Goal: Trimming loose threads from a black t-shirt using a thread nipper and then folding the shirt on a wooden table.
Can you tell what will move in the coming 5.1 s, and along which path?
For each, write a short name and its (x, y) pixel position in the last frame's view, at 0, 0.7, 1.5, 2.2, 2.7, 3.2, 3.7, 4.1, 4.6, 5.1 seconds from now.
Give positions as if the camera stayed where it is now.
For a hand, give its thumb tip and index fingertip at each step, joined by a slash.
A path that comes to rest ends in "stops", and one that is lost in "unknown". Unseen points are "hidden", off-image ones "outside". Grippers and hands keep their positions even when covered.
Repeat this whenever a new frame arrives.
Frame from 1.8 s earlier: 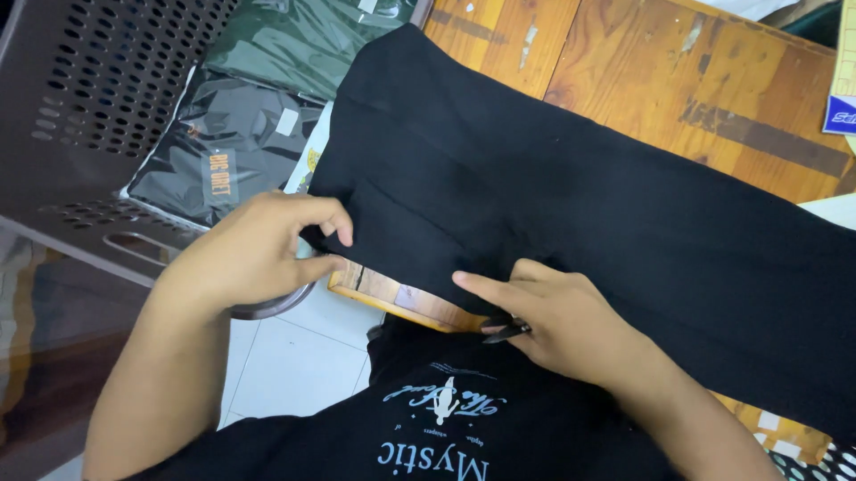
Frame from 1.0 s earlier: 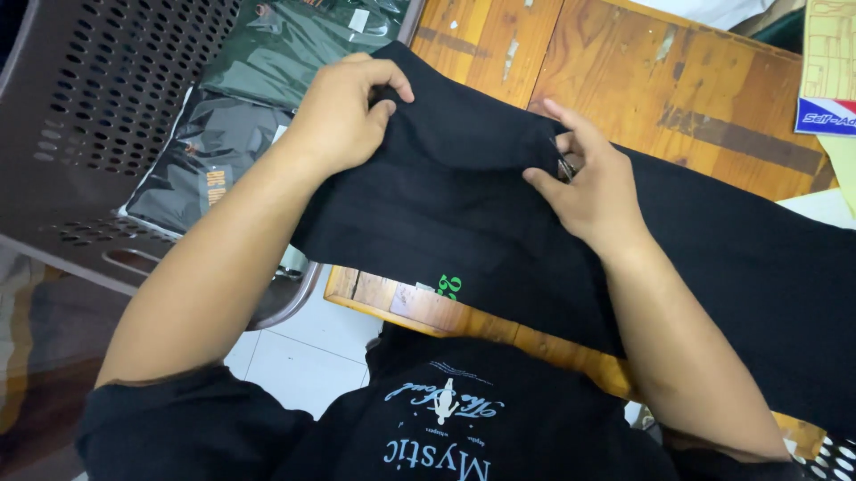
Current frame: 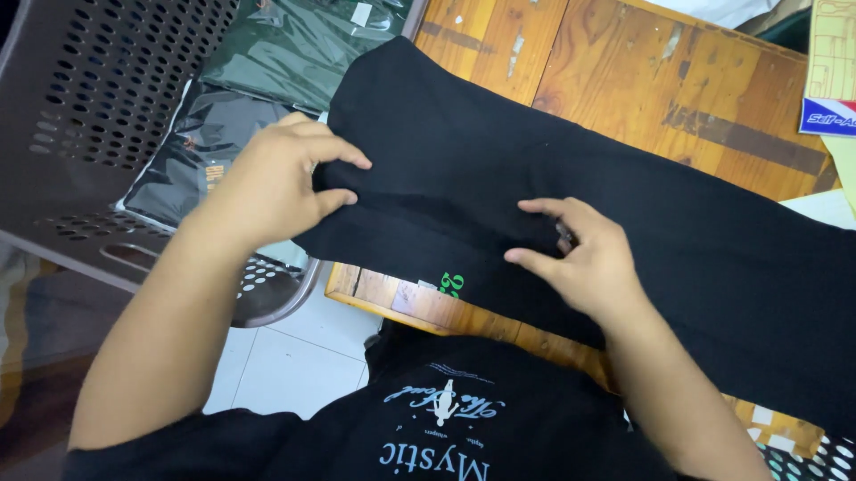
black t-shirt: (568, 227) (574, 235) (574, 228) (641, 246) (684, 255) (724, 283) (761, 309) (687, 276) (649, 271) (629, 260)
black thread nipper: (566, 234) (581, 201) (536, 273) (795, 353) outside outside outside outside (703, 400) (798, 410)
left hand: (347, 196)/(361, 170) (364, 105)/(377, 96) (467, 276)/(481, 193) (561, 272)/(553, 191) (779, 358)/(770, 308) (855, 381)/outside outside (825, 262)/(776, 231) (788, 249)/(766, 259) (774, 261)/(761, 188)
right hand: (518, 249)/(525, 207) (550, 198)/(549, 183) (557, 271)/(529, 229) outside outside outside outside (784, 376)/(803, 304) (710, 412)/(707, 387) (786, 387)/(802, 371)

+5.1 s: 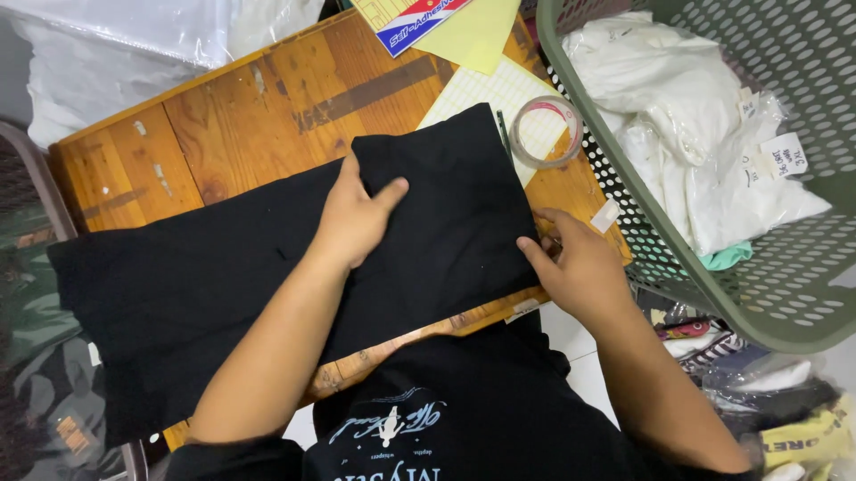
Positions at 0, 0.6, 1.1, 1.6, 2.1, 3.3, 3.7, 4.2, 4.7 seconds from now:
black t-shirt: (308, 261) (299, 265) (367, 251) (418, 240) (368, 252) (342, 249) (330, 246) (288, 275) (239, 307)
black thread nipper: (552, 249) (609, 240) (670, 230) (752, 220) (629, 266) (617, 220) (606, 199) (517, 238) (470, 207)
left hand: (396, 179)/(354, 135) (407, 226)/(382, 163) (641, 89)/(634, 83) (622, 79)/(648, 79) (528, 118)/(557, 99) (531, 75)/(529, 77) (566, 131)/(558, 117) (472, 184)/(483, 171) (329, 270)/(311, 206)
right hand: (523, 241)/(539, 214) (470, 299)/(494, 226) (637, 217)/(658, 187) (706, 205)/(719, 219) (601, 252)/(604, 233) (587, 216)/(593, 210) (572, 200)/(589, 195) (473, 252)/(481, 223) (453, 209)/(451, 197)

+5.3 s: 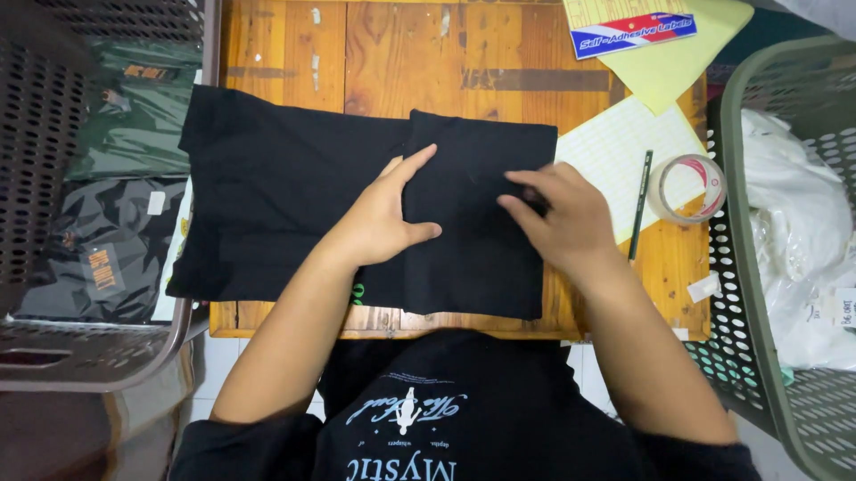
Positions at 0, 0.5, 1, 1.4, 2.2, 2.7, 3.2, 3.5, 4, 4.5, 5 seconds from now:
black t-shirt: (364, 207) (356, 208) (356, 209) (362, 205) (374, 208) (372, 201) (368, 201) (373, 203) (420, 208) (535, 211) (438, 198)
black thread nipper: (534, 198) (536, 164) (541, 151) (546, 139) (583, 147) (570, 159) (564, 162) (558, 198) (619, 198) (727, 183) (381, 153)
left hand: (434, 233)/(434, 149) (428, 230)/(424, 146) (427, 176)/(411, 122) (518, 185)/(498, 153) (389, 150)/(343, 126) (354, 196)/(352, 151) (351, 252)/(345, 183) (355, 216)/(330, 164) (457, 242)/(429, 168) (570, 281)/(577, 205) (362, 224)/(388, 192)
right hand: (506, 194)/(512, 174) (508, 153)/(516, 153) (500, 139)/(494, 109) (510, 141)/(504, 114) (552, 147)/(582, 129) (554, 159)/(566, 163) (545, 157)/(565, 156) (525, 195)/(564, 180) (582, 196)/(597, 179) (651, 183)/(673, 104) (383, 162)/(381, 118)

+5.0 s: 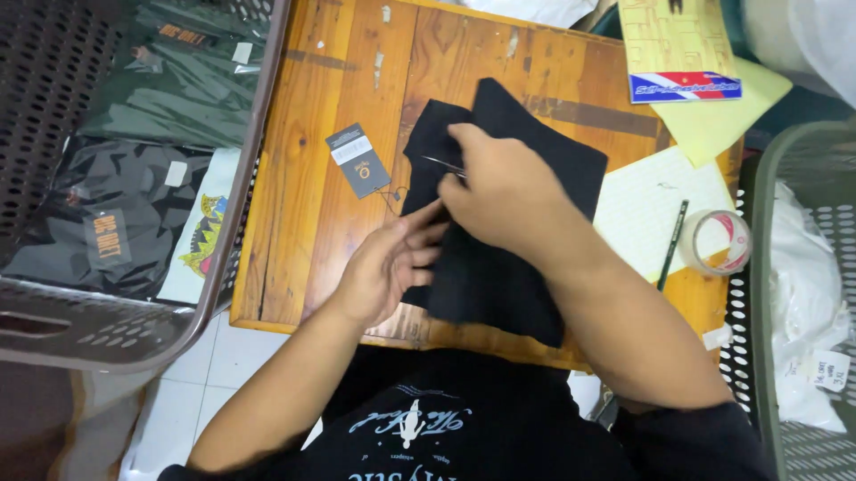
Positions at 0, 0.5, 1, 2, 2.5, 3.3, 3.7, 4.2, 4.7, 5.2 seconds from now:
black t-shirt: (502, 220) (489, 218) (583, 224) (592, 251) (584, 239) (548, 235) (544, 239) (554, 238) (550, 236) (545, 235)
black thread nipper: (451, 167) (623, 162) (762, 255) (780, 308) (752, 290) (729, 269) (720, 274) (685, 191) (698, 183) (702, 229)
left hand: (424, 235)/(446, 205) (433, 226)/(423, 205) (712, 264)/(738, 223) (595, 247)/(608, 227) (519, 238)/(543, 153) (488, 189)/(486, 137) (490, 132)/(489, 128) (432, 265)/(416, 227) (444, 254)/(421, 203) (402, 201)/(396, 191)
right hand: (454, 177)/(456, 131) (589, 153)/(600, 129) (730, 276)/(713, 246) (767, 292)/(782, 279) (731, 276)/(737, 260) (691, 263)/(700, 250) (683, 267)/(698, 257) (671, 192)/(678, 168) (669, 186)/(677, 192) (688, 184)/(694, 182)

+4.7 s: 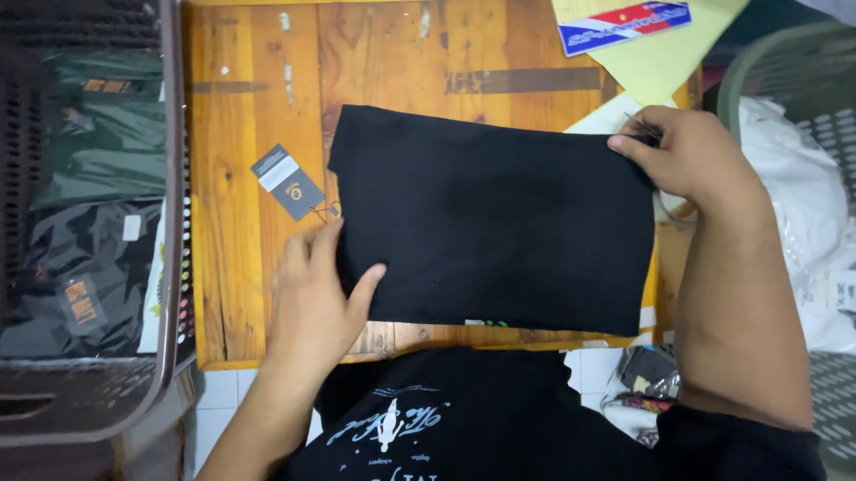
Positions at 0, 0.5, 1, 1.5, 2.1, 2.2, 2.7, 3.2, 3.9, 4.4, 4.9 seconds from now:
black t-shirt: (492, 223) (489, 222) (487, 224) (429, 209) (437, 207) (427, 206) (356, 205) (395, 206) (443, 206) (420, 211) (419, 215)
black thread nipper: (646, 131) (659, 180) (673, 229) (616, 188) (628, 165) (588, 158) (290, 190) (549, 172) (626, 107) (616, 113) (606, 120)
left hand: (377, 268)/(345, 219) (334, 217)/(327, 208) (343, 205)/(339, 215) (447, 219)/(411, 144) (472, 225)/(444, 162) (468, 232)/(443, 167) (428, 294)/(433, 245) (404, 294)/(405, 238) (407, 262)/(392, 200) (304, 253)/(280, 221) (293, 270)/(283, 263)
right hand: (616, 141)/(628, 144) (632, 136)/(641, 131) (636, 226)/(655, 238) (585, 189)/(596, 182) (559, 171)/(584, 132) (526, 166)/(543, 116) (287, 192)/(275, 141) (491, 177)/(495, 110) (615, 118)/(644, 82) (540, 111)/(550, 74) (315, 315)/(292, 222)

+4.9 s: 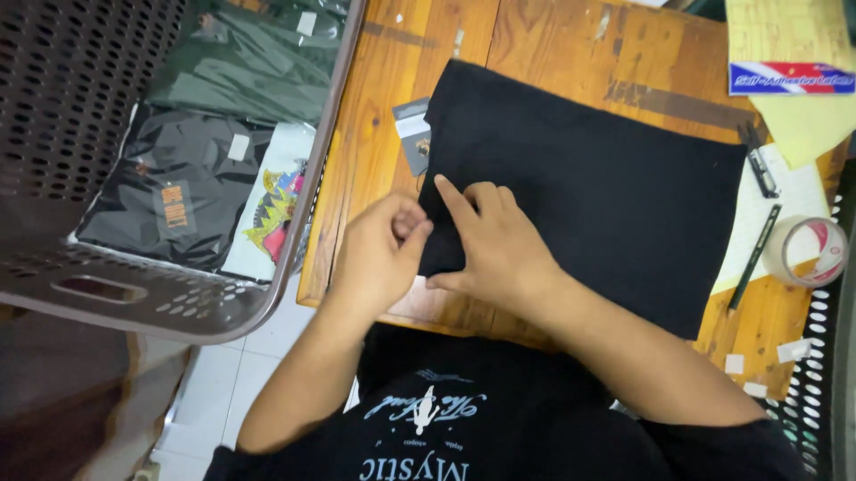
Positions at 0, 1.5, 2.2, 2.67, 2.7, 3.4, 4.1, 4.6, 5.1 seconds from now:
black t-shirt: (582, 207) (592, 214) (601, 211) (600, 212) (601, 213) (717, 240) (629, 239) (675, 243) (704, 242)
left hand: (431, 229)/(425, 221) (517, 39)/(473, 81) (549, 75)/(596, 72) (730, 67)/(729, 92) (733, 69)/(732, 92) (671, 185)/(668, 116) (507, 211)/(497, 133) (714, 356)/(730, 300) outside
right hand: (437, 280)/(443, 183) (581, 219)/(580, 196) (557, 242)/(588, 173) (659, 176)/(708, 121) (671, 179)/(714, 122) outside outside outside outside

